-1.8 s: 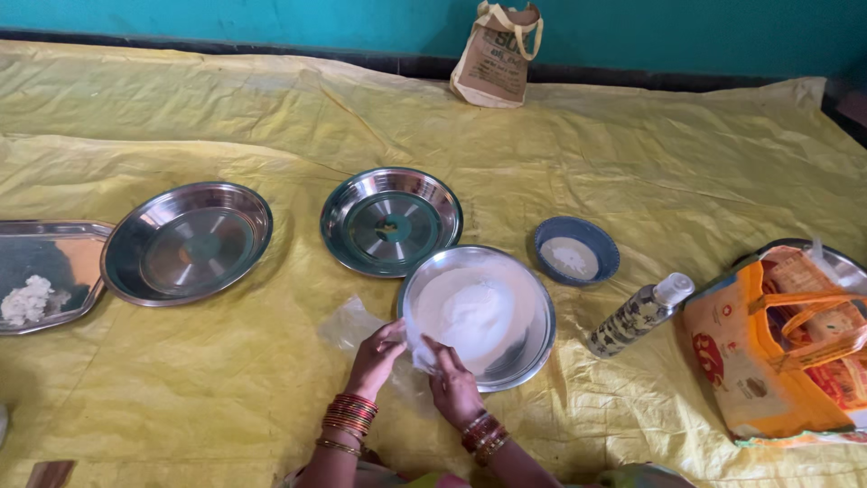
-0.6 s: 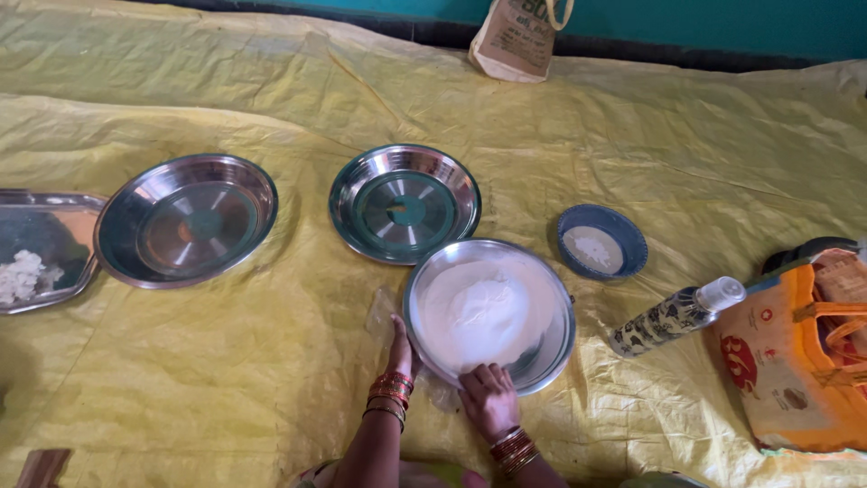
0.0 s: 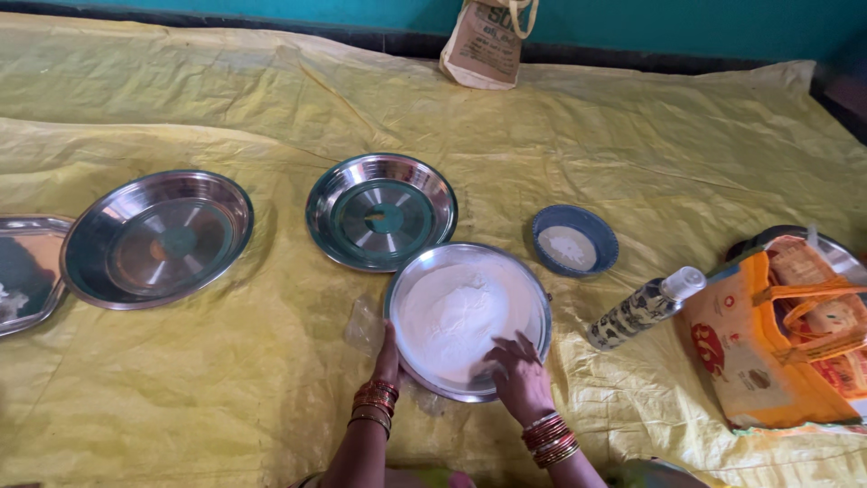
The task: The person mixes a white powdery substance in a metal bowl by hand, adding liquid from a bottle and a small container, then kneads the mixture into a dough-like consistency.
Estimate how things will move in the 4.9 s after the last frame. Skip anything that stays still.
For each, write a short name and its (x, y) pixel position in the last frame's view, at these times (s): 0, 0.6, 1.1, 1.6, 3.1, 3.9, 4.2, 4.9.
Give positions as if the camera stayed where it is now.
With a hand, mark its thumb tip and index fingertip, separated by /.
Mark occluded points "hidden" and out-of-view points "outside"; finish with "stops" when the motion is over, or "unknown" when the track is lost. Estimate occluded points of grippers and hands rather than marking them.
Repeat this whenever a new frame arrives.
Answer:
patterned water bottle: (639, 312) (639, 312) (639, 312) (639, 312) (525, 352) (428, 318) (427, 316) (373, 306)
clear bottle cap: (685, 282) (685, 282) (685, 282) (685, 282) (568, 320) (437, 270) (428, 279) (566, 292)
left hand: (384, 322)/(398, 326) (382, 306)/(356, 317) (469, 327)/(458, 298) (525, 358)/(511, 306) (537, 382)/(501, 317) (444, 344)/(417, 301) (444, 340)/(417, 299) (404, 322)/(364, 290)
right hand: (498, 371)/(491, 360) (503, 375)/(510, 334) (570, 316)/(566, 281) (477, 335)/(475, 312) (527, 326)/(534, 308) (424, 277)/(449, 263) (429, 312)/(399, 257) (560, 292)/(561, 276)

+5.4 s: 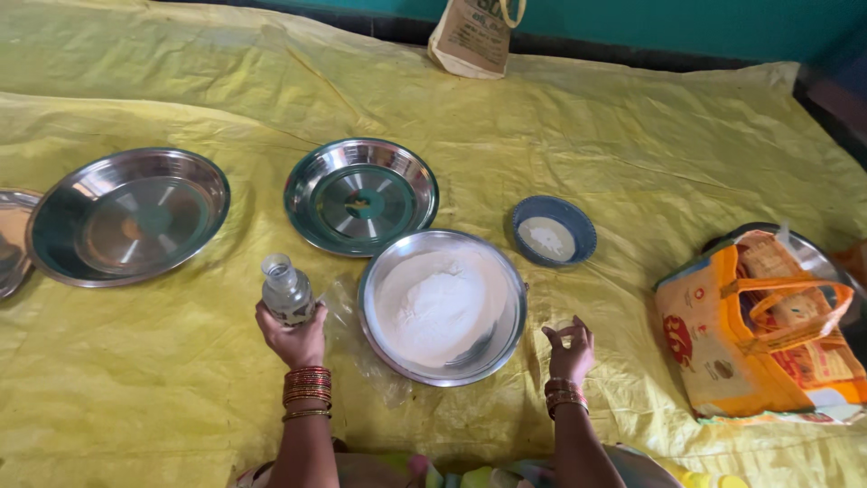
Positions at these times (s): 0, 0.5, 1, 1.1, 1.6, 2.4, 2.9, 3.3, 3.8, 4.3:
patterned water bottle: (289, 297) (299, 297) (301, 296) (308, 305) stops
round teal lid: hidden hidden hidden hidden hidden hidden hidden hidden (520, 393) (566, 418)
left hand: (324, 304)/(275, 291) (337, 302)/(290, 293) (340, 306)/(275, 295) (342, 306)/(266, 295) (445, 317)/(413, 284) (433, 300)/(418, 268) (434, 305)/(416, 272) (443, 308)/(424, 276) (487, 366)/(514, 377) (493, 373)/(501, 373)
right hand: (546, 328)/(561, 332) (535, 338)/(557, 336) (527, 344)/(565, 327) (524, 345)/(567, 323) (519, 322)/(545, 282) (700, 414)/(716, 409) unknown

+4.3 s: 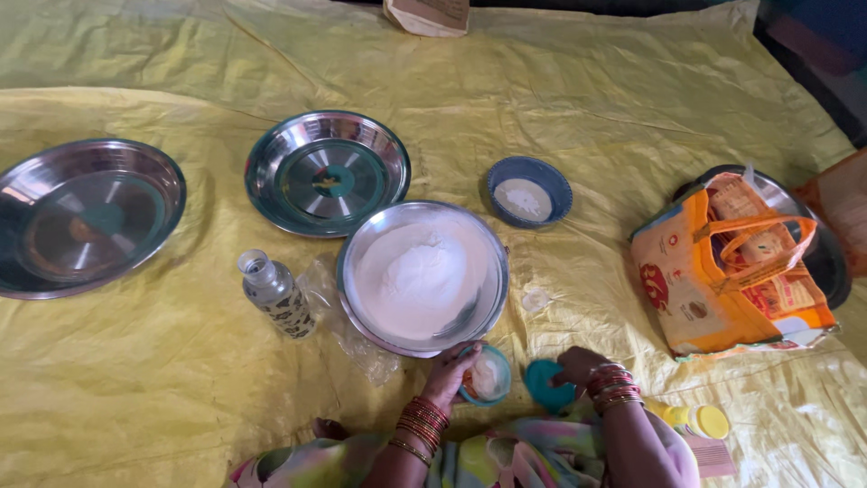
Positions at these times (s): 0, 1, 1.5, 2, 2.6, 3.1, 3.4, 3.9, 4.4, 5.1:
small teal container: (484, 375) (488, 391) (489, 382) (494, 389) (495, 388) (495, 386) (495, 386) (492, 377) (495, 374) (489, 377)
round teal lid: (549, 384) (541, 392) (537, 398) stops
left hand: (476, 348)/(483, 347) (480, 354)/(490, 358) (477, 351)/(487, 352) (484, 360)/(493, 360) (486, 359)/(496, 359) (480, 353)/(494, 357) (479, 350)/(496, 353) (478, 347)/(493, 346) stops
right hand: (551, 381)/(563, 368) (491, 380)/(485, 371) (501, 359)/(499, 355) (430, 239)/(431, 238) (431, 235)/(434, 230) (500, 374)/(498, 360) (506, 371)/(509, 368) (492, 393)/(484, 369) (504, 362)/(506, 353) (499, 393)/(490, 371)

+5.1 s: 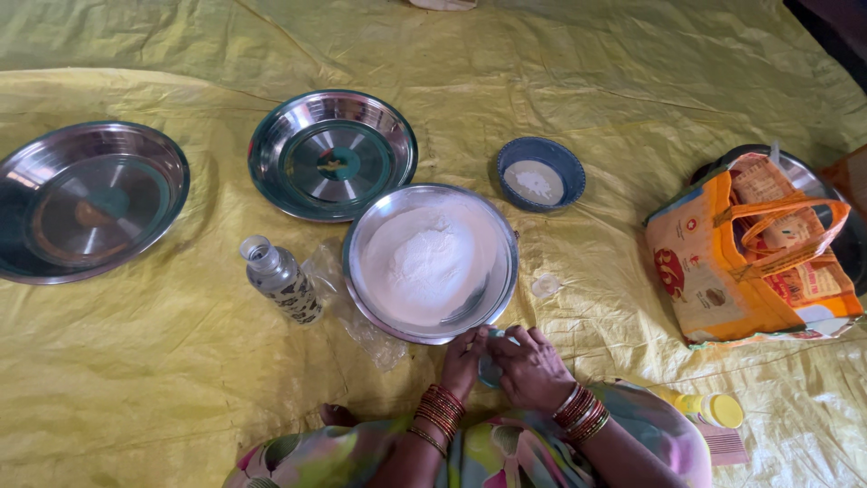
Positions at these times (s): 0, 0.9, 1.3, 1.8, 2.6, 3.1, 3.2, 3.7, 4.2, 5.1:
small teal container: (493, 361) (495, 377) (493, 376) (492, 383) (483, 375) (482, 373) stops
left hand: (483, 332)/(493, 330) (492, 338)/(494, 334) (490, 337)/(496, 337) (489, 337)/(490, 347) (485, 348)/(484, 343) (483, 372)/(461, 354) (485, 387)/(457, 352) (485, 400)/(484, 364) (490, 397)/(482, 385) (490, 401)/(474, 379)
right hand: (504, 378)/(495, 356) (499, 368)/(496, 360) (494, 369)/(487, 362) (482, 379)/(484, 369) (440, 242)/(440, 241) (486, 329)/(480, 327) (492, 357)/(484, 349) (498, 383)/(494, 379) (498, 359)/(489, 358) (486, 372)/(486, 371)

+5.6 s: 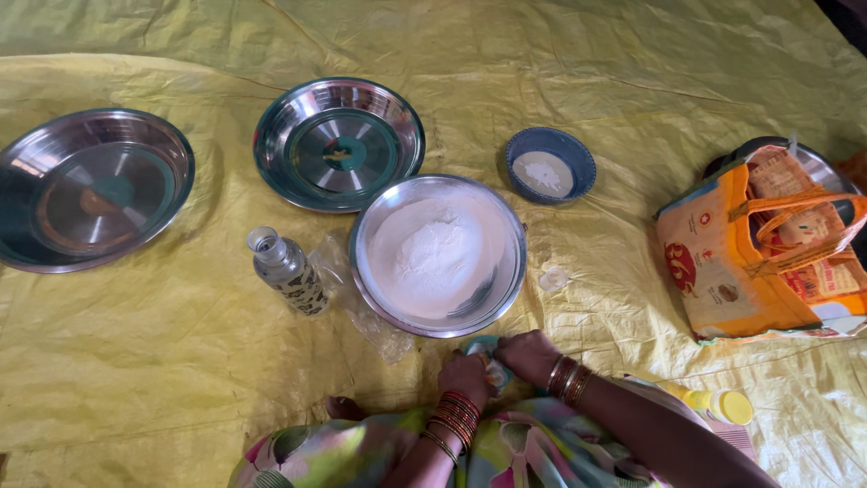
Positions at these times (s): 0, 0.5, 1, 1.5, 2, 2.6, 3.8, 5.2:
left hand: (498, 396)/(480, 369) (494, 392)/(475, 370) (492, 394)/(476, 368) (482, 383)/(475, 371) (492, 397)/(474, 371) (490, 397)/(475, 373) (456, 336)/(449, 342) (418, 296)/(417, 297)
right hand: (505, 359)/(498, 356) (493, 367)/(496, 364) (494, 347)/(492, 344) (439, 243)/(437, 236) (488, 292)/(486, 292) (492, 371)/(493, 366) (480, 302)/(477, 303) (461, 244)/(459, 243)

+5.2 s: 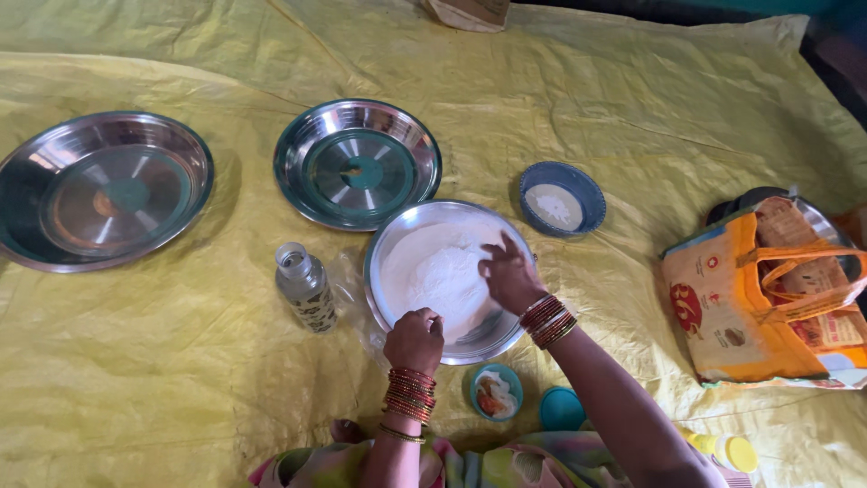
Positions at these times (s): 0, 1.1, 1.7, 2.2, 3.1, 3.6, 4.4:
small teal container: (496, 392) (496, 392) (496, 392) (496, 392) (496, 392) (499, 388) (517, 371)
left hand: (440, 318)/(438, 319) (484, 393)/(479, 390) (476, 378)/(473, 384) (483, 388)/(484, 379) (459, 295)/(472, 281) (479, 380)/(466, 370) (499, 378)/(497, 354)
right hand: (486, 269)/(484, 268) (506, 385)/(504, 381) (507, 386)/(507, 380) (466, 286)/(451, 284) (507, 313)/(490, 276) (579, 369)/(581, 370) (565, 388)/(567, 379)

